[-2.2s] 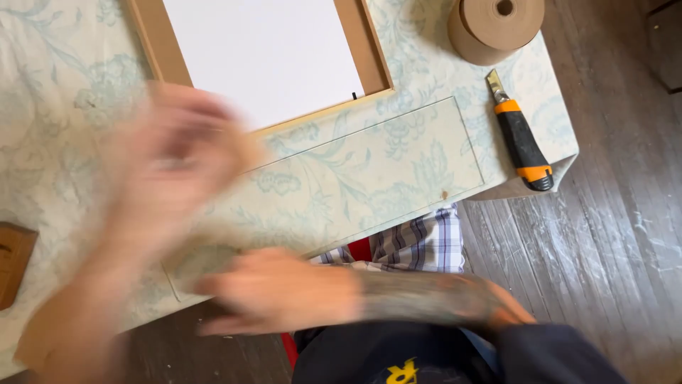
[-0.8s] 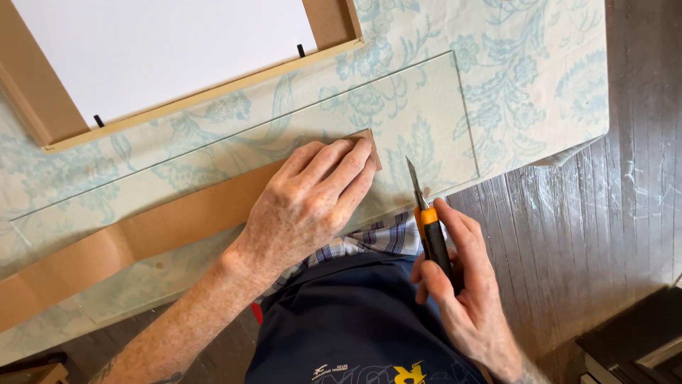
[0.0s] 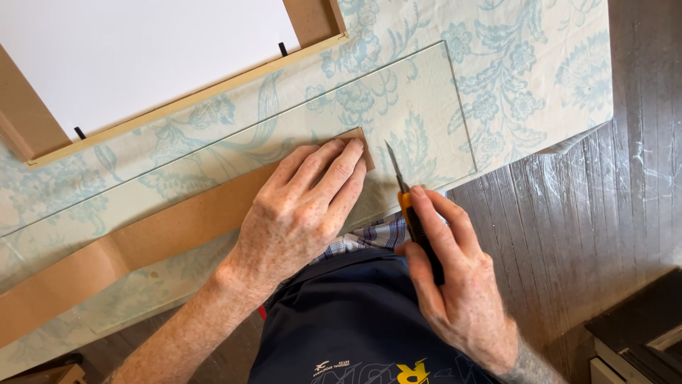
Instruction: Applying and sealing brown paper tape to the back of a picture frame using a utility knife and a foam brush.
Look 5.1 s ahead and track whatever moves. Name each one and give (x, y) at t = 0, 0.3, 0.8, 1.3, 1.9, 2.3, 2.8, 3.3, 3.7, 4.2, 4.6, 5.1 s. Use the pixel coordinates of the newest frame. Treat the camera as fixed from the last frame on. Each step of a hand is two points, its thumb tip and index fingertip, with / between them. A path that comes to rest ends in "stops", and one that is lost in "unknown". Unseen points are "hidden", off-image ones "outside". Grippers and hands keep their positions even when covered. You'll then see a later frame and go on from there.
black and orange utility knife: (416, 222) (395, 208) (400, 198) (399, 199) (396, 203) (394, 206) (395, 214) (396, 221) (398, 232) (471, 220) (547, 107) (557, 81)
long brown paper tape strip: (170, 230) (176, 226) (189, 214) (187, 218) (188, 220) (187, 220) (188, 220) (189, 221) (191, 223) (173, 236) (150, 243) (131, 309)
thin brown tape sliver: hidden hidden hidden hidden hidden hidden hidden hidden hidden (437, 126) (437, 126) (430, 151)
left hand: (348, 166)/(360, 154) (348, 168)/(362, 152) (359, 162)/(366, 146) (351, 162)/(364, 146) (347, 160)/(361, 146) (347, 161)/(362, 145) (344, 161)/(363, 144) (344, 160)/(364, 144) (347, 159)/(366, 140) (341, 156)/(348, 160) (352, 178)/(330, 137) (316, 194)/(315, 169)
right hand: (412, 247)/(414, 190) (394, 238)/(394, 180) (392, 234)/(390, 174) (393, 234)/(391, 174) (392, 235)/(390, 175) (391, 236)/(392, 177) (394, 244)/(394, 184) (399, 255)/(397, 194) (402, 267)/(401, 205) (462, 247)/(492, 180) (550, 132)/(574, 70) (446, 147)/(424, 116)

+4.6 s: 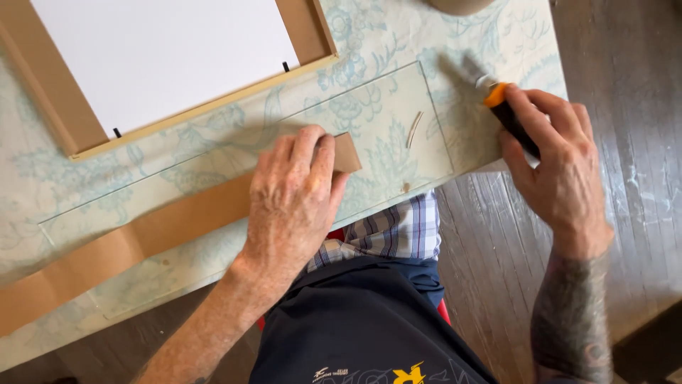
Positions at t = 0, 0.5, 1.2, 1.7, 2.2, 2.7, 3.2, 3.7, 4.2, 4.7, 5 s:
black and orange utility knife: (511, 117) (515, 96) stops
long brown paper tape strip: (170, 224) (153, 271) (83, 302) outside (215, 195) (193, 92) (182, 99) (185, 100) (181, 99) stops
thin brown tape sliver: (413, 129) (404, 146) (422, 138) stops
left hand: (345, 177)/(325, 139) (312, 185)/(311, 161) (279, 255)/(251, 209) unknown
right hand: (514, 136)/(525, 83) (426, 152)/(404, 123) (386, 282)/(382, 269) (63, 323)/(37, 210) (187, 180)/(167, 144) (222, 89)/(249, 85) (258, 73)/(266, 72) (288, 70)/(286, 62) (289, 68)/(287, 58) (292, 65)/(291, 58) (282, 66)/(283, 61)

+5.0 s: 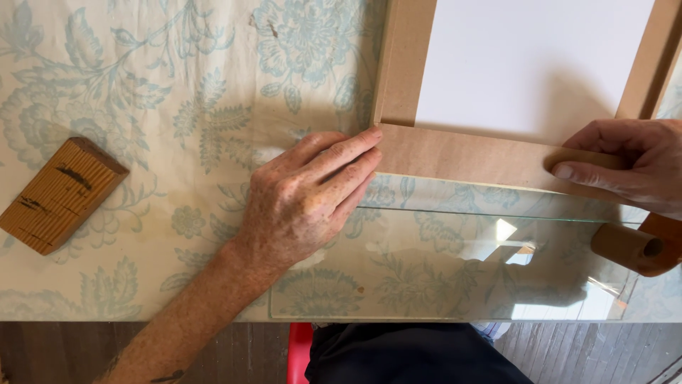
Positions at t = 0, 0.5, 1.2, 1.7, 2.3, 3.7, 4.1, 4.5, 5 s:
long brown paper tape strip: (485, 160) (484, 160) (522, 165) (534, 167) (530, 168) (508, 168) stops
left hand: (370, 159)/(377, 151) (370, 158)/(376, 154) (387, 163)/(391, 160) (366, 160)/(372, 155) (360, 166)/(364, 157) (349, 166)/(353, 160) (345, 164)/(348, 158) stops
right hand: (560, 169)/(555, 161) (558, 171)/(555, 163) (624, 189)/(628, 180) (637, 180)/(655, 193) (653, 180)/(646, 192) (633, 182)/(645, 198) (633, 176)/(645, 189) (618, 177)/(665, 202) (618, 177)/(652, 202)

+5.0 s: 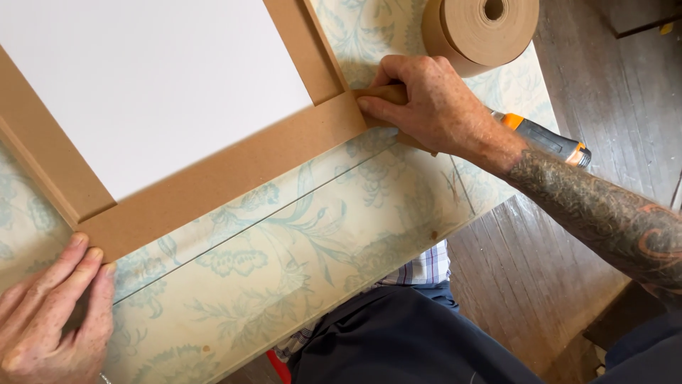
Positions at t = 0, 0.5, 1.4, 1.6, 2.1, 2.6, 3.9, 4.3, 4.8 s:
long brown paper tape strip: (245, 165) (258, 158) (366, 234) (419, 273) (468, 340) (510, 303) (510, 337) (523, 346) (555, 377)
left hand: (103, 256)/(96, 251) (100, 251)/(95, 255) (170, 375)/(148, 318) (370, 335)/(361, 237) (470, 322)/(478, 271) (487, 293)/(488, 260) (500, 285)/(484, 267) (513, 292)/(499, 276) (565, 332)/(560, 319)
right hand: (365, 101)/(399, 107) (368, 100)/(383, 94) (476, 202)/(440, 195) (486, 253)/(439, 248) (515, 255)/(532, 213) (520, 294)/(549, 254) (525, 247)/(503, 235) (532, 247)/(516, 226) (556, 284)/(557, 282)

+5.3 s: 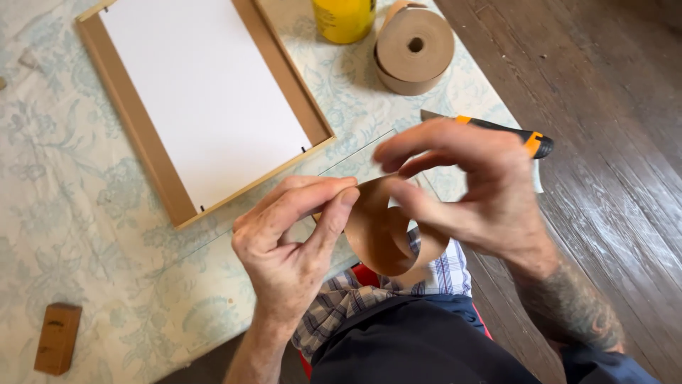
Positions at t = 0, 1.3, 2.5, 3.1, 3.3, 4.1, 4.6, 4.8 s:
black and orange utility knife: (490, 130) (490, 130) (492, 160) (493, 163) (486, 161) (475, 136) (491, 134) (496, 135)
long brown paper tape strip: (378, 229) (397, 232) (368, 194) (372, 196) (374, 199) (385, 213) (391, 224) (388, 224)
left hand: (352, 197)/(347, 192) (386, 179)/(385, 184) (353, 194)/(330, 134) (359, 198)/(338, 140) (366, 197)/(346, 141) (382, 171)/(384, 162) (391, 178)/(387, 174) (389, 180)/(376, 186)
right hand: (397, 169)/(391, 159) (409, 170)/(404, 171) (472, 169)/(473, 146) (479, 170)/(470, 151) (474, 167)/(464, 151) (456, 142)/(453, 125) (470, 140)/(465, 124) (476, 140)/(470, 125)

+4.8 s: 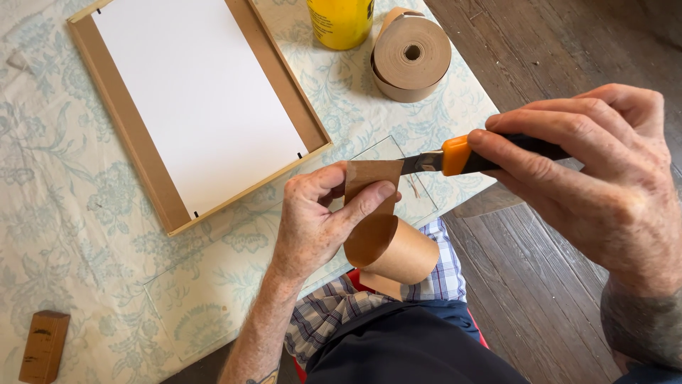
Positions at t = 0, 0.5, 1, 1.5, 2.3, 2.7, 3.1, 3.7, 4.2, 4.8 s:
black and orange utility knife: (499, 151) (506, 155) (504, 162) (508, 165) (516, 161) (527, 118) (449, 137) (447, 143) stops
long brown paper tape strip: (386, 235) (384, 245) (389, 253) (388, 256) (390, 256) (392, 245) (311, 209) (104, 374) (139, 346) (256, 253)
curled brown tape offcut: hidden hidden hidden hidden hidden hidden (351, 165) (178, 169) (59, 199) (59, 199)
left hand: (387, 190)/(374, 195) (394, 199)/(360, 217) (399, 206)/(397, 208) (405, 209)/(408, 207) (412, 212)/(368, 223) (394, 207)/(396, 202) (305, 155)/(320, 144) (31, 351)/(59, 317) (99, 327)/(130, 306) (222, 226)/(221, 219)
right hand: (476, 152)/(470, 138) (483, 159)/(478, 144) (479, 169)/(474, 156) (491, 168)/(479, 156) (493, 171)/(486, 153) (502, 138)/(511, 98) (406, 163)/(408, 119) (119, 216)/(132, 202) (65, 302)/(80, 294) (273, 282)/(261, 247)

